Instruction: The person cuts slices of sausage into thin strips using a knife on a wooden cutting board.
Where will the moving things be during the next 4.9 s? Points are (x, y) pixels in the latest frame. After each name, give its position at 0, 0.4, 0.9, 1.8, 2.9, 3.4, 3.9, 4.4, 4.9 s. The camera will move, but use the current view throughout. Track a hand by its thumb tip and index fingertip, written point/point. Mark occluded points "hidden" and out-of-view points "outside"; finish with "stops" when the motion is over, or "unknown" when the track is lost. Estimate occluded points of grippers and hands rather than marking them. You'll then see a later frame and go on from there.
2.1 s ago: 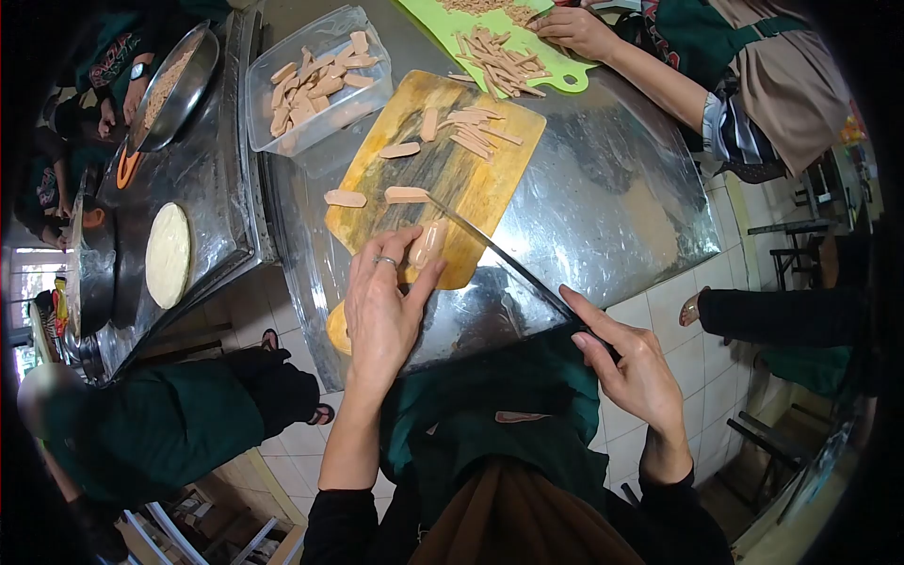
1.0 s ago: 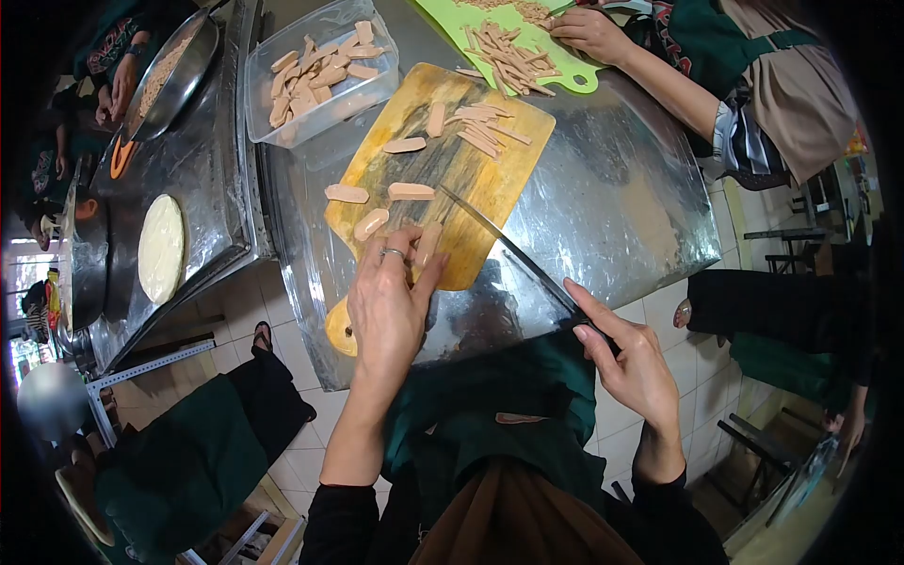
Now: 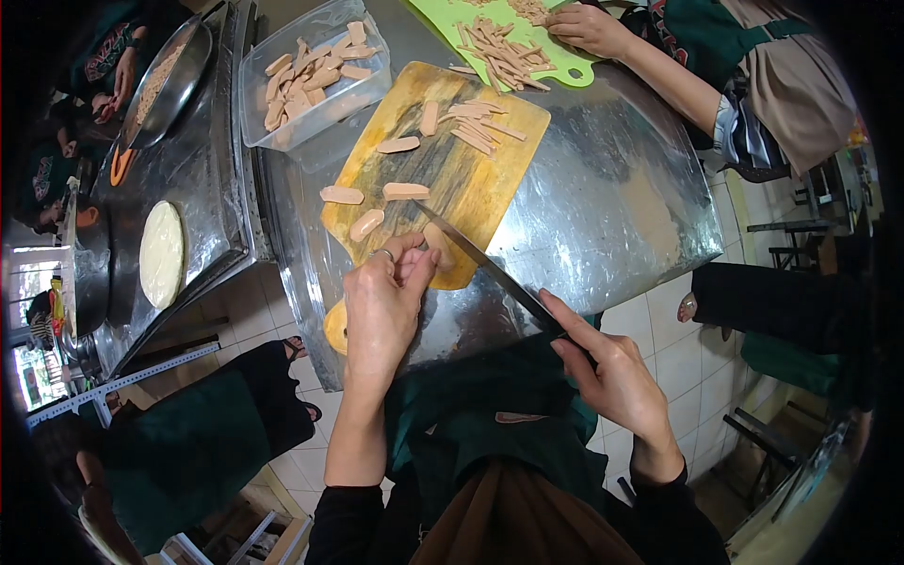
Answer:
large knife with black handle: (501, 278) (520, 259) (527, 251) (521, 247) (502, 291) (505, 313) (494, 259) (492, 285) (491, 288)
flat sausage slice: (436, 246) (454, 237) (456, 244) (451, 242) (450, 251) stops
rounded sausage slice: (410, 260) (423, 260) (412, 243) (390, 210) stops
left hand: (426, 255)/(416, 241) (442, 260)/(432, 231) (452, 262)/(453, 233) (401, 246)/(399, 221) (454, 296)/(452, 254) (454, 297)/(452, 265) (453, 295)/(453, 255) (455, 293)/(447, 258) (457, 297)/(450, 263)
right hand: (558, 350)/(546, 291) (574, 324)/(561, 267) (581, 325)/(568, 273) (579, 318)/(563, 267) (577, 394)/(548, 318) (578, 411)/(540, 332) (561, 339)/(534, 273) (562, 376)/(536, 310) (568, 381)/(530, 309)

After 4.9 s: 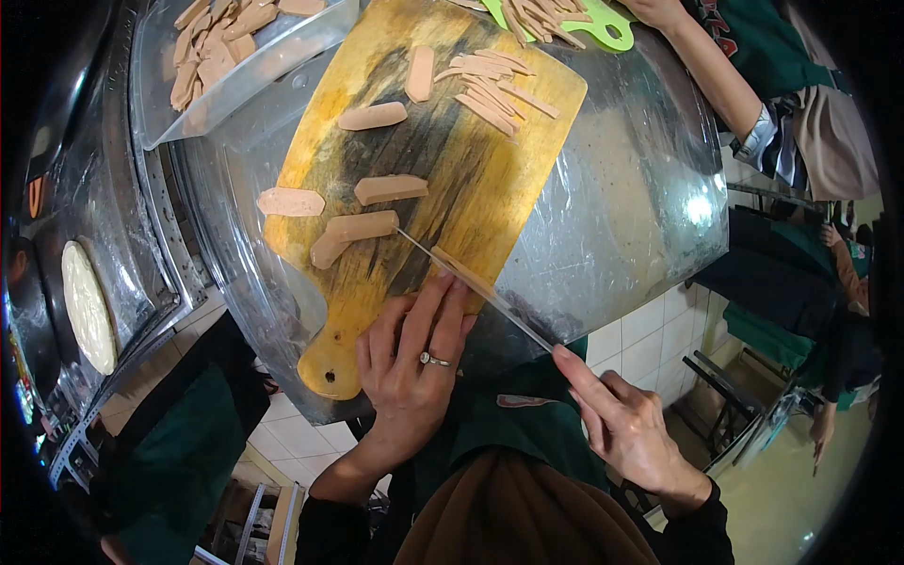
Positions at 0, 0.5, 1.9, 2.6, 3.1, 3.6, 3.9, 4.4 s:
large knife with black handle: (500, 305) (513, 264) (585, 148) (669, 186) (670, 206) (706, 198) (671, 191) (651, 181)
small bunch of sausage strips: hidden hidden (547, 218) (548, 218) (571, 240) (532, 79) (508, 53) (512, 65)
left hand: (459, 318)/(454, 286) (454, 319)/(452, 283) (395, 198)/(391, 163) (556, 238)/(558, 219) (569, 261)/(585, 246) (522, 82)/(510, 62) (497, 39)/(484, 29) (481, 119)/(464, 97)
right hand: (585, 405)/(558, 348) (581, 351)/(567, 295) (644, 244)/(633, 183) (683, 288)/(673, 240) (677, 304)/(666, 259) (700, 287)/(693, 241) (682, 280)/(672, 236) (669, 273)/(658, 232)

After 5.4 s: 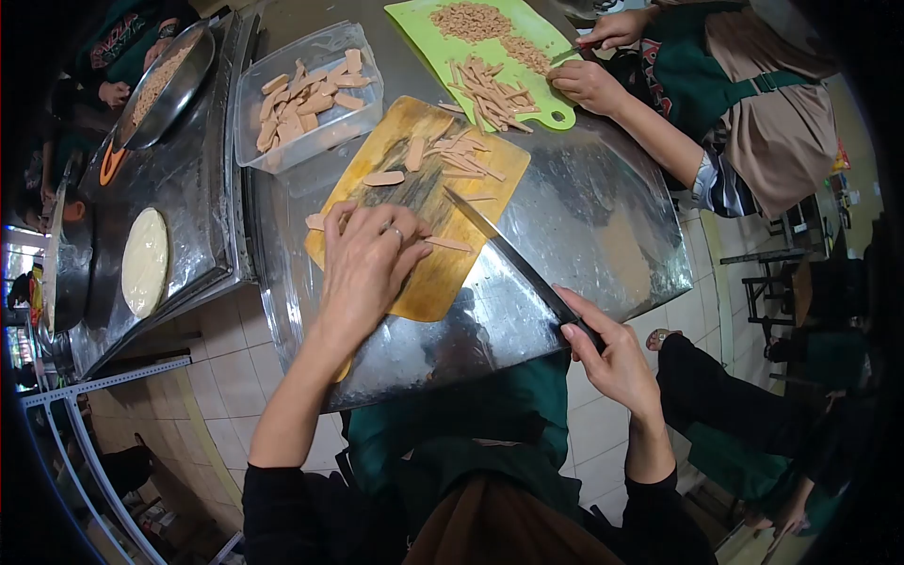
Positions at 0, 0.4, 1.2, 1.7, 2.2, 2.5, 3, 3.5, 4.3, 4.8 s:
large knife with black handle: (520, 264) (506, 272) (492, 283) (490, 284) (459, 238) (478, 231) (503, 241) (483, 271) (480, 252) (477, 268)
flat sausage slice: (391, 224) (391, 224) (391, 224) (391, 224) (391, 224) (391, 224) (393, 226) (421, 233) (435, 234) (437, 243)
left hand: (427, 249)/(422, 233) (429, 243)/(423, 231) (420, 276)/(440, 247) (423, 273)/(442, 246) (423, 275)/(439, 243) (420, 259)/(429, 232) (384, 233)/(376, 221) (445, 269)/(436, 257) (428, 271)/(433, 243) (426, 281)/(436, 244)
right hand: (565, 331)/(556, 292) (560, 340)/(547, 294) (550, 365)/(531, 306) (547, 369)/(527, 304) (521, 305)/(494, 251) (529, 295)/(508, 242) (555, 305)/(536, 254) (533, 332)/(514, 287) (542, 317)/(519, 264) (552, 338)/(516, 280)

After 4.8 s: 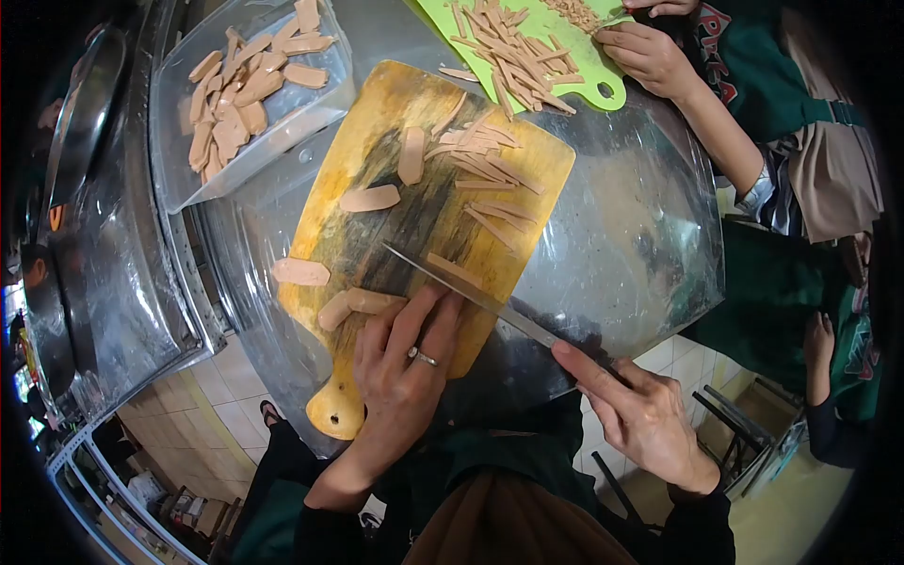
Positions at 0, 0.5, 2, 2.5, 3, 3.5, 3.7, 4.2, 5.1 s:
large knife with black handle: (506, 312) (506, 320) (488, 303) (466, 290) (472, 283) (475, 278) (479, 292) (471, 290) (466, 314)
left hand: (442, 327)/(453, 290) (441, 330)/(455, 295) (437, 323)/(452, 290) (440, 325)/(454, 288) (440, 319)/(457, 287) (442, 317)/(454, 287) (439, 316)/(450, 288) (437, 319)/(451, 289) (362, 317)/(347, 294)
right hand: (591, 393)/(561, 343) (605, 404)/(558, 343) (577, 385)/(550, 329) (570, 369)/(524, 300) (572, 359)/(531, 310) (566, 351)/(535, 301) (566, 367)/(537, 319) (566, 368)/(530, 318) (557, 376)/(524, 337)

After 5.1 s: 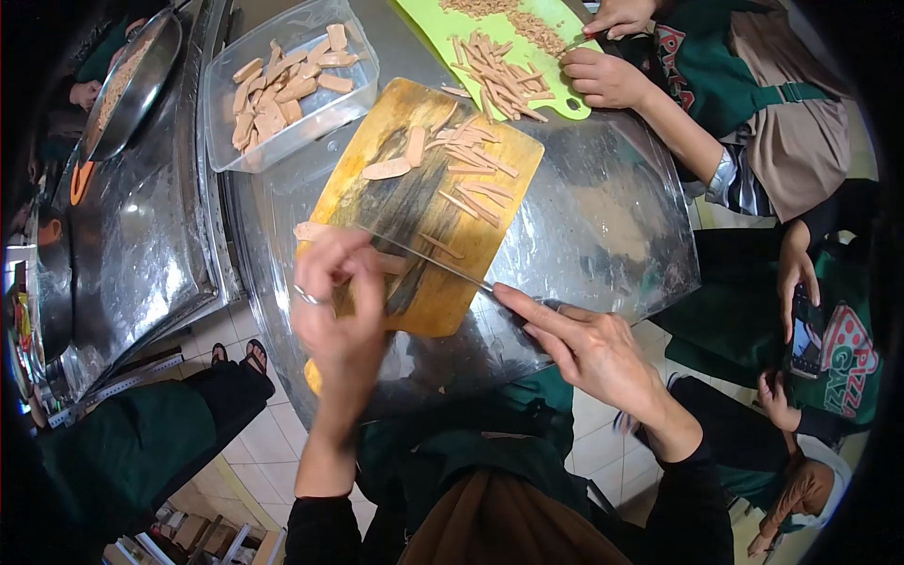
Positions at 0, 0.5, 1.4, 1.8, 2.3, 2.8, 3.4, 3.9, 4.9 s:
large knife with black handle: (456, 273) (510, 225) (510, 237) (512, 249) (493, 254) (497, 258) (546, 213) (585, 224) (501, 262)
flat sausage slice: (386, 168) (388, 167) (418, 287) (441, 263) (447, 253) (448, 248) (433, 246) (438, 246) (446, 247)
left hand: (369, 260)/(360, 231) (376, 177)/(364, 166) (437, 286)/(422, 274) (433, 292)/(425, 277) (444, 291)/(438, 264) (429, 287)/(431, 247) (504, 276)/(527, 249) (524, 247)/(520, 238) (442, 297)/(443, 252)
right hand: (539, 333)/(506, 291) (565, 285)/(545, 236) (552, 295)/(533, 245) (560, 310)/(541, 260) (555, 316)/(535, 267) (564, 326)/(541, 279) (595, 293)/(584, 243) (624, 312)/(619, 262) (577, 334)/(554, 287)

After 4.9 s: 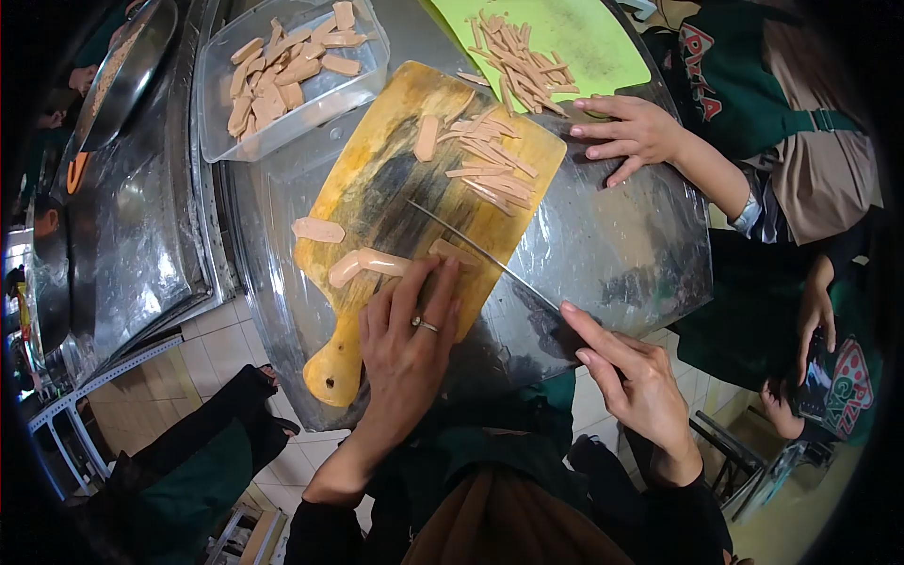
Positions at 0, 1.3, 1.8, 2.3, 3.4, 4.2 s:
large knife with black handle: (513, 275) (476, 265) (451, 260) (461, 253) (525, 208) (505, 277)
flat sausage slice: (425, 137) (425, 137) (425, 137) (425, 137) (425, 137) (442, 246)
left hand: (447, 306)/(451, 261) (438, 308)/(447, 262) (434, 314)/(447, 265) (429, 314)/(444, 269) (394, 146)/(391, 107) (425, 257)/(417, 229)
right hand: (584, 356)/(566, 309) (568, 333)/(537, 290) (545, 323)/(511, 276) (548, 328)/(516, 273) (573, 278)/(558, 225) (556, 345)/(546, 292)

